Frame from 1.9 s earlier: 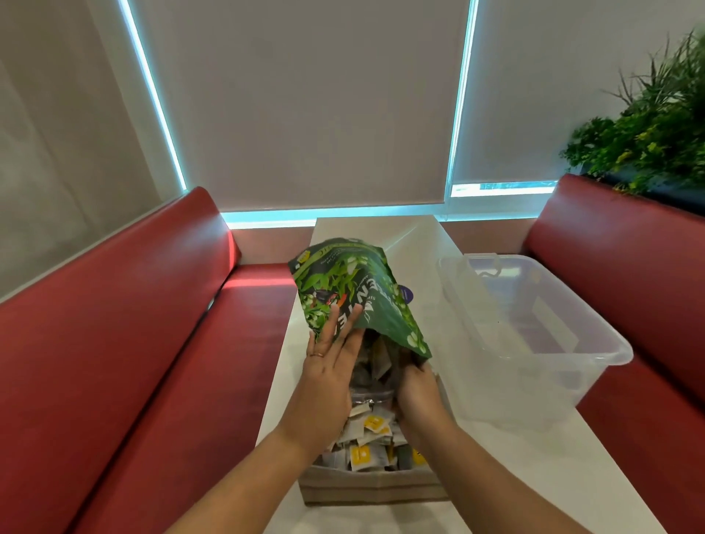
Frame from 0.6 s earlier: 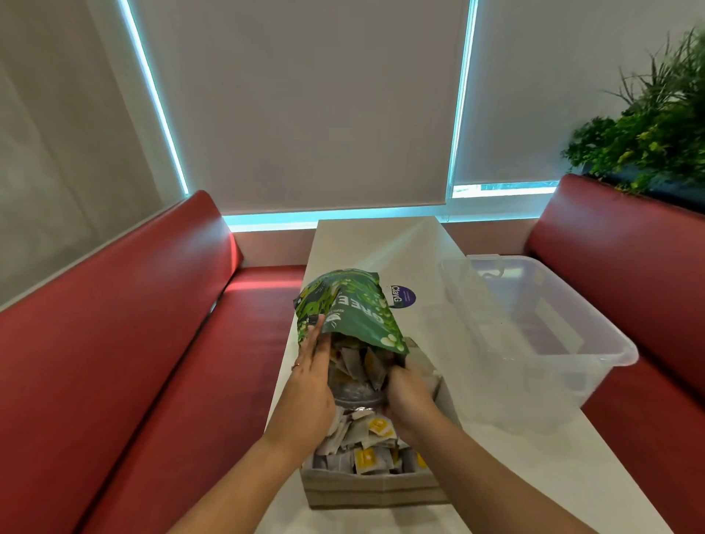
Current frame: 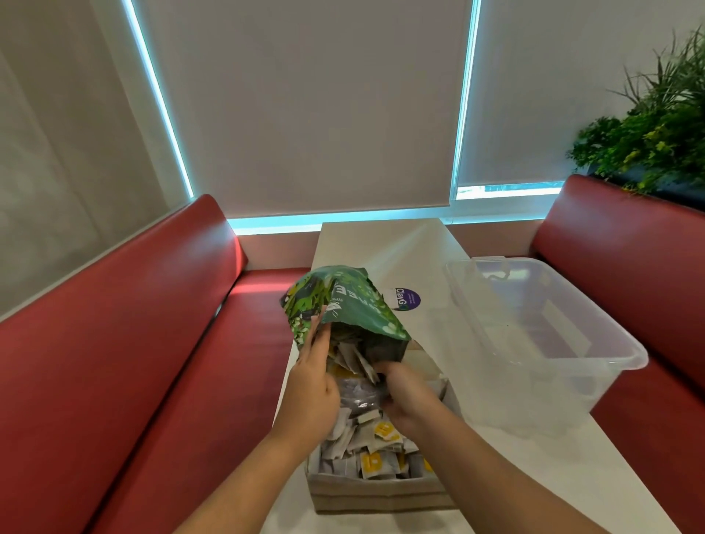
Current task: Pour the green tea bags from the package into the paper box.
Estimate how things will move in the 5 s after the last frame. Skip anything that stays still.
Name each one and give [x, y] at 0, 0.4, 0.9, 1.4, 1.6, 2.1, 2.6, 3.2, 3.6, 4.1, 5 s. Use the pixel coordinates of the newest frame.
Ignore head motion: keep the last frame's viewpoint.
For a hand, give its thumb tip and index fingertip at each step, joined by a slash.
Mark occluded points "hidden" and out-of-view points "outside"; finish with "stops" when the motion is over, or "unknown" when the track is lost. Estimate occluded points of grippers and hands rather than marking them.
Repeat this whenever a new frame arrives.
green tea package: [346, 317] [344, 308] [352, 272] [349, 288] [345, 307] [345, 308] [333, 305] [312, 316] [333, 303] [343, 300] [338, 308]
bunch of white tea bags with yellow tags: [355, 362] [354, 362] [355, 363] [357, 364] [350, 357] [352, 354] [351, 369] [324, 352] [343, 339] [347, 343] [354, 350]
left hand: [320, 370]/[329, 311] [334, 369]/[351, 309] [341, 362]/[368, 317] [332, 382]/[349, 318] [323, 373]/[322, 311] [338, 369]/[332, 307] [326, 366]/[321, 305] [309, 364]/[302, 304] [328, 360]/[321, 300] [338, 351]/[331, 285] [331, 354]/[321, 293]
right hand: [369, 370]/[359, 356] [353, 384]/[360, 374] [361, 357]/[364, 352] [363, 370]/[364, 362] [359, 374]/[380, 344] [360, 393]/[349, 365] [367, 392]/[353, 366] [402, 415]/[397, 375] [353, 397]/[336, 362] [355, 365]/[347, 346] [384, 397]/[367, 367]

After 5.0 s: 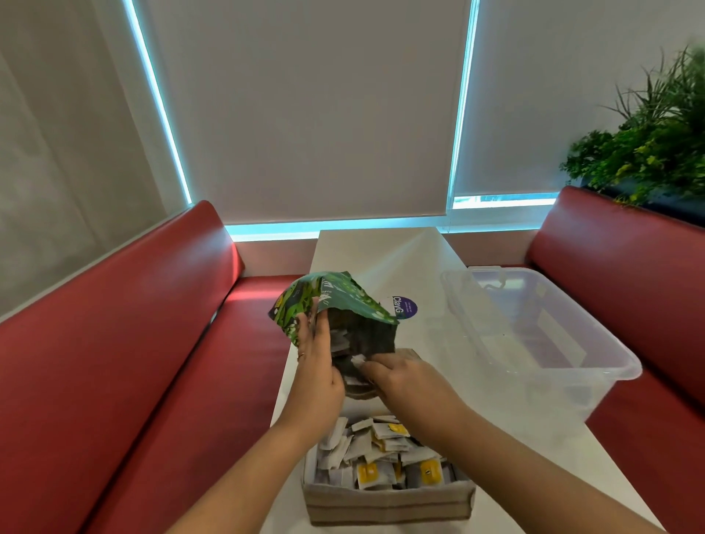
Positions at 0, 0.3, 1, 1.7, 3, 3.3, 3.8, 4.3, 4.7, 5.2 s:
green tea package: [336, 317] [335, 323] [336, 322] [347, 281] [343, 308] [347, 309] [336, 307] [339, 294] [334, 304] [327, 320]
bunch of white tea bags with yellow tags: [352, 359] [364, 389] [365, 394] [378, 452] stops
left hand: [328, 362]/[320, 301] [319, 364]/[312, 306] [317, 367]/[307, 304] [337, 374]/[337, 300] [330, 370]/[324, 309] [340, 369]/[332, 308] [325, 368]/[317, 308] [343, 372]/[334, 305] [326, 365]/[308, 303] [310, 364]/[293, 297]
right hand: [382, 406]/[364, 376] [394, 428]/[376, 395] [373, 408]/[368, 400] [363, 370]/[355, 387] [385, 404]/[408, 358] [373, 413]/[361, 404] [383, 405]/[373, 385] [355, 388]/[328, 344] [370, 396]/[349, 382] [387, 442]/[374, 406]

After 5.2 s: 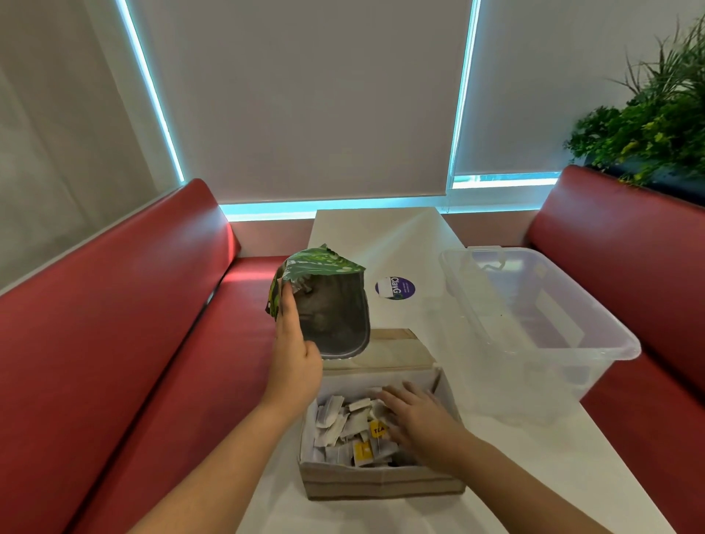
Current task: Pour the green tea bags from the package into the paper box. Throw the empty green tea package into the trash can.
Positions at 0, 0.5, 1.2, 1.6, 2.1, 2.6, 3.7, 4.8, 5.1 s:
green tea package: [322, 299] [338, 320] [352, 285] [345, 281] [347, 273] [398, 243] [414, 325] outside outside
left hand: [305, 344]/[286, 276] [296, 342]/[315, 282] [256, 248]/[258, 230] [286, 307]/[298, 307] [284, 327]/[296, 346] [323, 293]/[331, 317] [338, 413]/[375, 404] outside outside
right hand: [383, 421]/[370, 386] [393, 349]/[401, 292] [420, 289]/[417, 295] [418, 276]/[410, 286] [430, 300]/[424, 324] [492, 272]/[485, 294] [515, 354]/[511, 375] outside outside

